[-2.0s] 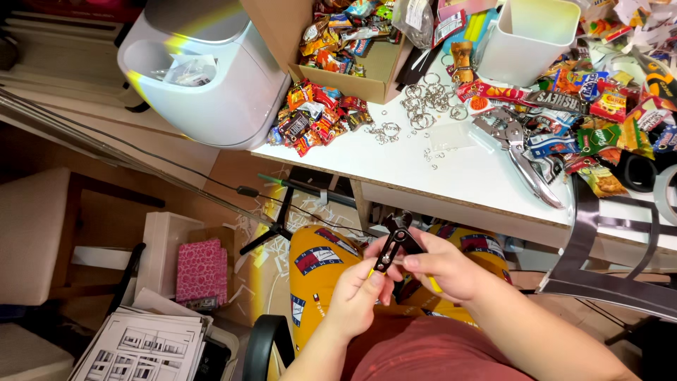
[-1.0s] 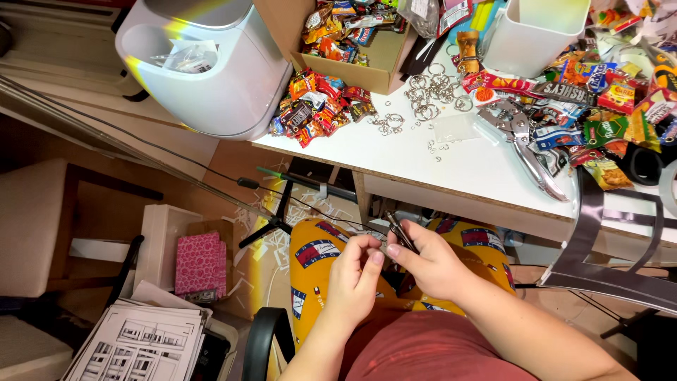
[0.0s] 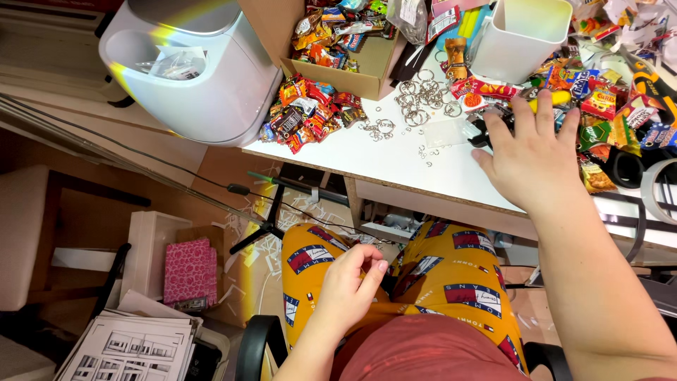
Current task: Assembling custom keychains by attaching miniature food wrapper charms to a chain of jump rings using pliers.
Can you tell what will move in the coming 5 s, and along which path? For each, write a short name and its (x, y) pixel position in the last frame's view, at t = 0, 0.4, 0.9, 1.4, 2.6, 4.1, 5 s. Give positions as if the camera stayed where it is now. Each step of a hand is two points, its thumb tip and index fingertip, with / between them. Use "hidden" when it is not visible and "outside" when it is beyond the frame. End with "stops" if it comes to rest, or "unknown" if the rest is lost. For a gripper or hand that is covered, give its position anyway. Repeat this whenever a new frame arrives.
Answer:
brown and white mini wrapper charm: hidden hidden hidden hidden hidden (331, 38) (369, 243)
left hand: (383, 264)/(381, 261) (382, 263)/(379, 260) (380, 270)/(378, 268) (377, 271)/(374, 271) (377, 273)/(373, 274) (388, 271)/(384, 271) (375, 255)/(369, 243)
right hand: (474, 150)/(491, 112) (457, 154)/(470, 115) (353, 73)/(346, 69) (346, 82)/(346, 80) (288, 63)/(292, 33) (341, 32)/(337, 39) (421, 114)/(420, 106)

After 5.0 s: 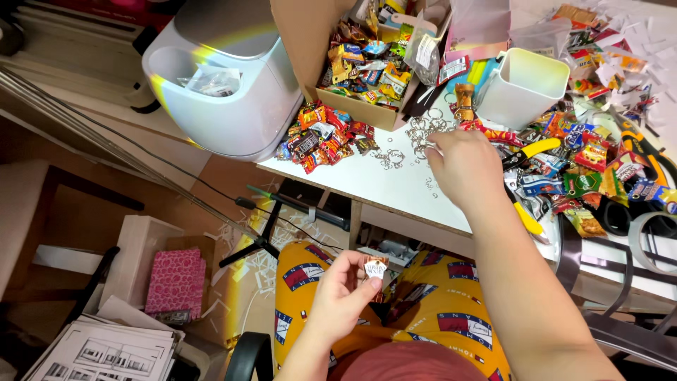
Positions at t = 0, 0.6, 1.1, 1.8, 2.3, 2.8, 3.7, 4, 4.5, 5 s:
brown and white mini wrapper charm: (374, 268) (367, 273) (348, 277) (359, 275) (351, 277) (346, 277) (340, 269) (343, 273) (346, 279) (350, 284)
metal key ring with chain: hidden (434, 145) (436, 201) (393, 259) (383, 269) (364, 273) (370, 271) (373, 285) (375, 289) (379, 285)
left hand: (380, 281)/(374, 268) (378, 274)/(371, 269) (377, 275)/(363, 265) (384, 280)/(368, 272) (376, 277)/(362, 274) (369, 275)/(356, 272) (367, 269)/(350, 252) (368, 273)/(353, 255) (371, 279)/(357, 258) (372, 285)/(363, 263)
right hand: (432, 150)/(431, 142) (442, 145)/(435, 144) (437, 193)/(437, 189) (397, 253)/(395, 245) (386, 274)/(377, 263) (429, 195)/(428, 186) (423, 227)/(412, 228) (379, 278)/(378, 276) (380, 276)/(381, 274) (385, 278)/(384, 278)

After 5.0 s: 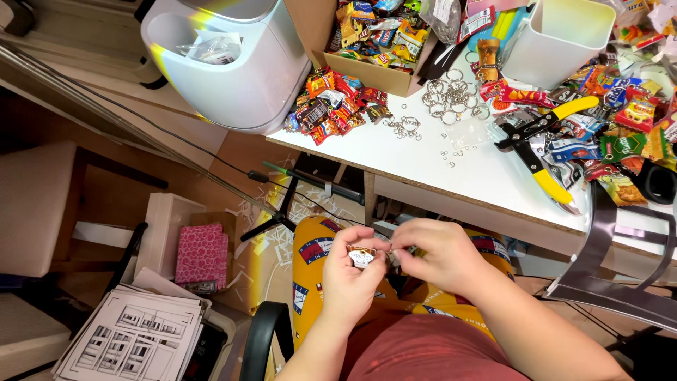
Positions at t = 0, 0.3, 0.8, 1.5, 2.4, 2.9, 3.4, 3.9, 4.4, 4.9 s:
brown and white mini wrapper charm: (361, 256) (351, 253) (369, 255) (363, 255) (376, 268) (376, 271) (368, 262) (366, 257) (347, 242) (347, 248)
metal key ring with chain: (390, 257) (381, 255) (394, 269) (390, 267) (400, 259) (401, 257) (401, 262) (391, 249) (374, 257) (384, 247)
left hand: (383, 257)/(373, 235) (376, 251)/(362, 231) (395, 262)/(385, 239) (392, 258)/(380, 239) (393, 265)/(389, 242) (398, 264)/(391, 244) (395, 258)/(381, 236) (391, 256)/(374, 244) (369, 242)/(352, 239) (374, 246)/(355, 241)
right hand: (396, 250)/(395, 250) (389, 277)/(389, 280) (406, 264)/(400, 266) (407, 255)/(406, 255) (405, 256)/(405, 256) (406, 245)/(408, 246) (402, 255)/(399, 251) (408, 253)/(408, 257) (385, 252)/(371, 251) (394, 253)/(391, 242)

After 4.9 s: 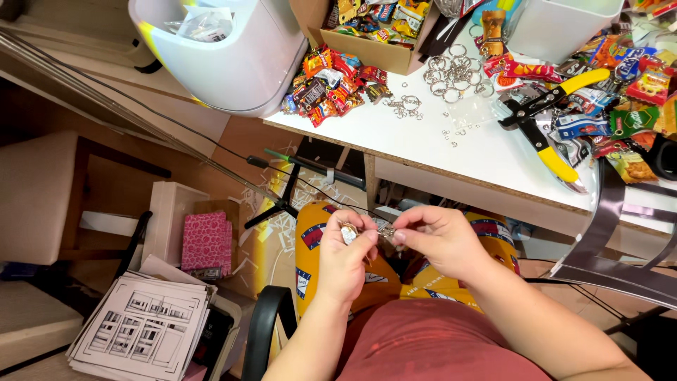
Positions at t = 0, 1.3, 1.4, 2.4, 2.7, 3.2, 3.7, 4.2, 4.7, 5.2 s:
brown and white mini wrapper charm: (349, 233) (358, 238) (358, 238) (366, 254) (366, 255) (366, 255) (371, 256) (369, 245) (367, 245) (359, 243)
metal key ring with chain: (386, 232) (373, 266) (374, 266) (392, 236) (391, 237) (394, 239) (401, 236) (407, 241) (400, 247) (396, 245)
left hand: (375, 231)/(357, 225) (389, 238)/(369, 229) (389, 237)/(369, 229) (388, 236)/(377, 239) (386, 238)/(376, 242) (389, 238)/(378, 243) (398, 241)/(382, 243) (398, 244)/(378, 238) (395, 247)/(381, 232) (388, 238)/(369, 231)
right hand: (396, 237)/(394, 226) (446, 168)/(456, 148) (446, 172)/(453, 153) (401, 232)/(397, 234) (401, 236)/(395, 240) (401, 238)/(397, 242) (408, 232)/(405, 230) (411, 231)/(408, 236) (402, 243)/(400, 244) (401, 241)/(397, 238)

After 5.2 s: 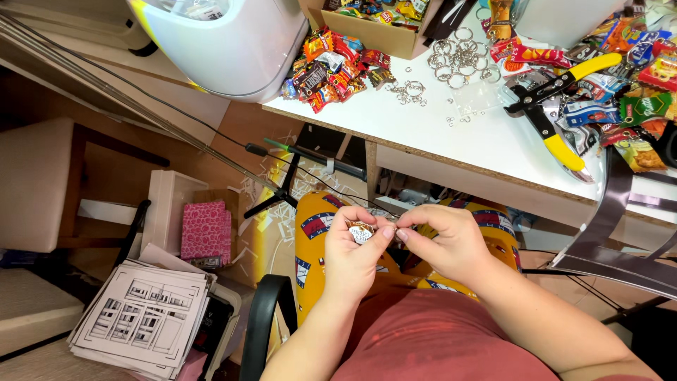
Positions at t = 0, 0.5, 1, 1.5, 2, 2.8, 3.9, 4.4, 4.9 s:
brown and white mini wrapper charm: (361, 233) (367, 234) (372, 237) (386, 246) (391, 247) (390, 238) (385, 228) (377, 234) (382, 237)
metal key ring with chain: (398, 235) (401, 234) (407, 247) (406, 244) (409, 249) hidden (429, 226) (408, 232) (403, 229)
left hand: (390, 228)/(370, 221) (396, 229)/(378, 222) (386, 255)/(370, 220) (388, 261)/(383, 234) (396, 257)/(394, 237) (401, 249)/(392, 230) (394, 230)/(384, 209) (395, 230)/(398, 223) (407, 235)/(407, 232)
right hand: (403, 231)/(399, 228) (399, 227)/(404, 233) (405, 238)/(403, 241) (408, 238)/(400, 242) (411, 244)/(407, 246) (403, 229)/(400, 220) (409, 227)/(407, 217) (412, 219)/(413, 211) (409, 231)/(395, 224)

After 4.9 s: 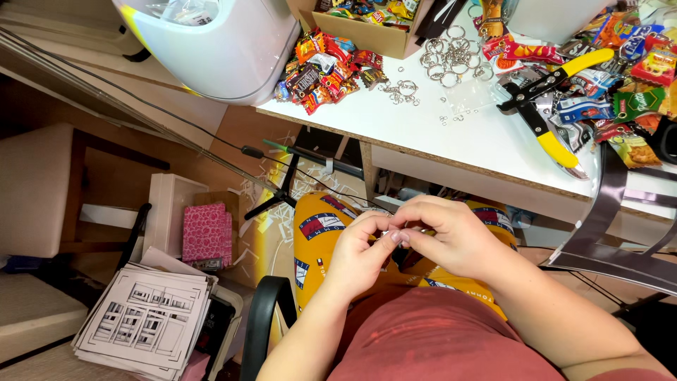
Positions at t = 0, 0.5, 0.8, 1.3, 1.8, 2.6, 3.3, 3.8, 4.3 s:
brown and white mini wrapper charm: (377, 236) (373, 233) (368, 230) (369, 231) (368, 218) (366, 212) (391, 227) (396, 233) (386, 231)
metal key ring with chain: (398, 228) (393, 225) (391, 224) (391, 238) (505, 135) hidden hidden (403, 227) (397, 222)
left hand: (401, 233)/(402, 231) (389, 226)/(389, 231) (380, 221)/(381, 228) (382, 225)/(384, 233) (367, 222)/(371, 206) (381, 223)/(373, 193) (391, 234)/(387, 209) (397, 236)/(396, 214) (389, 231)/(386, 218)
right hand: (403, 230)/(389, 223) (398, 230)/(388, 220) (403, 228)/(397, 223) (412, 274)/(392, 262) (473, 152)/(463, 144) (462, 161)/(464, 158) (413, 229)/(406, 228) (412, 232)/(405, 231) (400, 221)/(398, 223)

